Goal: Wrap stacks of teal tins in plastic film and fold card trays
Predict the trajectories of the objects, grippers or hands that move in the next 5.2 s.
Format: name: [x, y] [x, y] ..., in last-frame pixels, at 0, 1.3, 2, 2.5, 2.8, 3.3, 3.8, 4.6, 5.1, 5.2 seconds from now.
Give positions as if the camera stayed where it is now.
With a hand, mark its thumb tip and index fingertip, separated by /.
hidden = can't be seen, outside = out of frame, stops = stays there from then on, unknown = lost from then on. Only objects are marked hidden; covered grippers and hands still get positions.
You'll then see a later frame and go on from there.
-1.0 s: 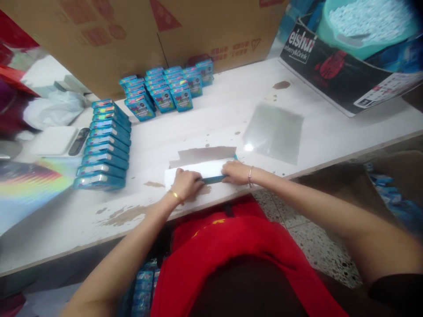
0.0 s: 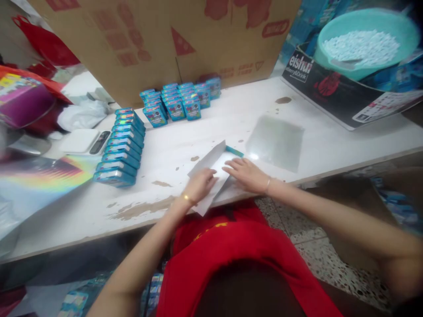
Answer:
teal and white card tray: [215, 174] [214, 173] [214, 163] [216, 158] [215, 157] [214, 158] [214, 159] [207, 160] [217, 158] [218, 157]
left hand: [216, 179]/[218, 174] [208, 213]/[214, 191] [213, 189]/[218, 175] [213, 183]/[197, 167] [213, 181]/[201, 166] [210, 181]/[202, 170] [212, 192]/[216, 186] [218, 190]/[219, 193] [209, 185]/[205, 184] [208, 178]/[199, 185]
right hand: [232, 181]/[222, 171] [223, 196]/[222, 198] [229, 191]/[224, 192] [225, 184]/[226, 169] [220, 193]/[217, 182] [216, 193]/[211, 183] [216, 189]/[216, 193] [223, 183]/[220, 173] [228, 154]/[227, 163] [226, 151]/[225, 155]

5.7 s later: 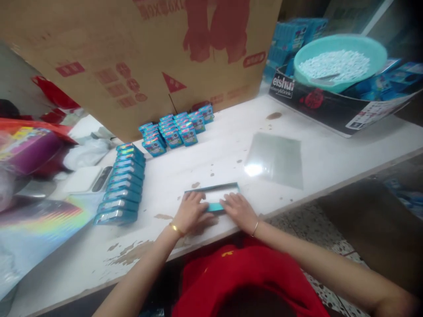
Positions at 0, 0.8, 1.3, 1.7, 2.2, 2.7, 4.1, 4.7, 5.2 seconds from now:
teal and white card tray: [212, 198] [206, 197] [208, 166] [207, 154] [207, 154] [214, 172] [216, 162] stops
stack of three teal tins: [187, 133] [187, 133] [183, 129] [186, 135] [185, 128] [208, 163] [212, 152] stops
stack of three teal tins: [202, 118] [202, 118] [202, 118] [202, 118] [202, 118] [202, 118] [199, 115] [207, 116] [196, 104]
left hand: [212, 213]/[208, 208] [203, 216]/[201, 216] [191, 141]/[185, 119] [188, 141]/[186, 123] [189, 136]/[181, 109] [206, 174]/[213, 142] [199, 123]/[194, 104] [210, 122]/[207, 100] [201, 117]/[188, 88]
right hand: [226, 206]/[221, 201] [222, 205]/[225, 203] [218, 186]/[232, 167] [216, 184]/[226, 167] [221, 181]/[222, 161] [221, 184]/[223, 161] [223, 179]/[223, 161] [219, 178]/[221, 163] [221, 175]/[224, 158]

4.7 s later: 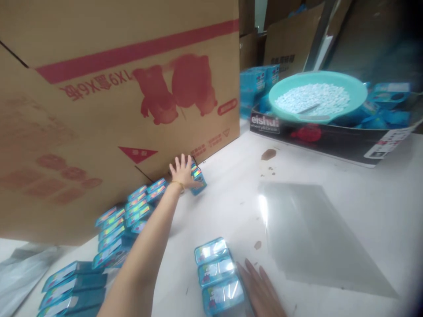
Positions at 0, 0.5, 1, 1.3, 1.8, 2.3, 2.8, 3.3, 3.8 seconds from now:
teal and white card tray: [241, 298] [241, 298] [241, 298] outside outside stops
stack of three teal tins: [194, 177] [176, 184] outside outside outside outside stops
clear plastic film sleeve: hidden hidden hidden hidden hidden [306, 221] [319, 251] [340, 287] [368, 316]
left hand: [201, 184]/[190, 159] [188, 204]/[159, 167] outside outside outside unknown
right hand: [243, 298]/[239, 268] [250, 309]/[244, 270] outside outside outside [306, 245]/[309, 241] [314, 261]/[318, 269] outside/[338, 306] outside/[402, 310]

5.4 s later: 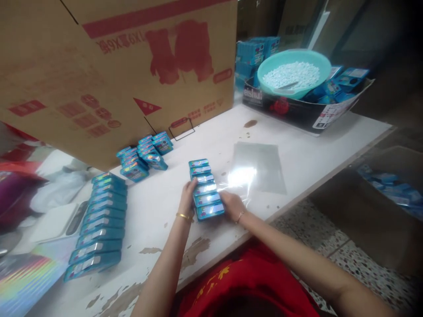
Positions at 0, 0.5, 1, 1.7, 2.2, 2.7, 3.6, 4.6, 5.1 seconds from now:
teal and white card tray: [208, 194] [210, 216] [213, 249] [218, 240] [212, 240] stops
stack of three teal tins: [201, 172] [209, 191] [222, 223] [231, 213] [223, 212] stops
stack of three teal tins: [208, 200] [206, 227] [204, 267] [209, 255] stops
clear plastic film sleeve: [238, 183] [232, 179] [239, 186] [233, 178] [234, 175] [232, 174] [232, 173] [216, 177] [213, 175]
right hand: [220, 201]/[218, 201] [227, 199]/[225, 201] [231, 201]/[223, 199] [235, 193]/[226, 190] [248, 196]/[246, 199] [243, 203]/[244, 203] [243, 200]/[244, 206] [237, 209]/[238, 215] [231, 210]/[234, 212]

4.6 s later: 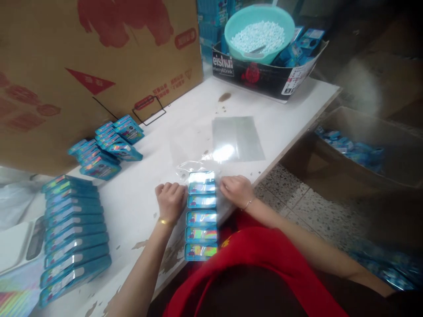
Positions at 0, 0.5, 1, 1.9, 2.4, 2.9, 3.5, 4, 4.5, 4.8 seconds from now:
teal and white card tray: [204, 219] [204, 219] [204, 219] [204, 219] [199, 230] [196, 234] [192, 234] [185, 237] [172, 209] [174, 200]
stack of three teal tins: [202, 189] [202, 189] [202, 189] [202, 189] [193, 205] [186, 212] [177, 220] [157, 247] [141, 215] [139, 204]
stack of three teal tins: [201, 234] [201, 234] [201, 234] [201, 234] [200, 245] [200, 246] [197, 244] [196, 237] [181, 208] [185, 196]
clear plastic film sleeve: [198, 156] [195, 156] [197, 157] [191, 166] [189, 179] [188, 208] [185, 216] [178, 233] [168, 205] [172, 196]
left hand: [185, 189]/[184, 196] [185, 192]/[185, 193] [182, 187]/[181, 191] [179, 202]/[180, 209] [178, 208]/[179, 214] [181, 247]/[182, 254] [180, 256]/[183, 260] [192, 273]/[195, 282] [190, 237]/[178, 230] [196, 222]/[193, 218]
right hand: [224, 183]/[226, 189] [218, 186]/[221, 187] [217, 188]/[218, 187] [214, 195]/[216, 196] [211, 203]/[217, 205] [218, 227]/[224, 226] [212, 229]/[215, 227] [213, 234]/[219, 234] [199, 220]/[191, 200] [201, 200]/[202, 198]

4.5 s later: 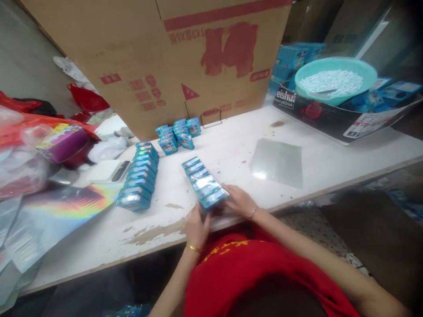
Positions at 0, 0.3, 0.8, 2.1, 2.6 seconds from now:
teal and white card tray: [205, 188] [208, 182] [212, 171] outside outside
stack of three teal tins: [196, 170] [197, 167] [199, 164] outside outside
stack of three teal tins: [210, 191] [216, 183] [225, 166] [148, 278] outside
clear plastic film sleeve: [204, 182] [209, 178] [215, 167] outside outside
left hand: [210, 214]/[203, 205] [218, 205]/[217, 203] [225, 181]/[222, 174] outside unknown
right hand: [223, 204]/[221, 187] [230, 189]/[230, 191] [249, 161]/[247, 165] unknown

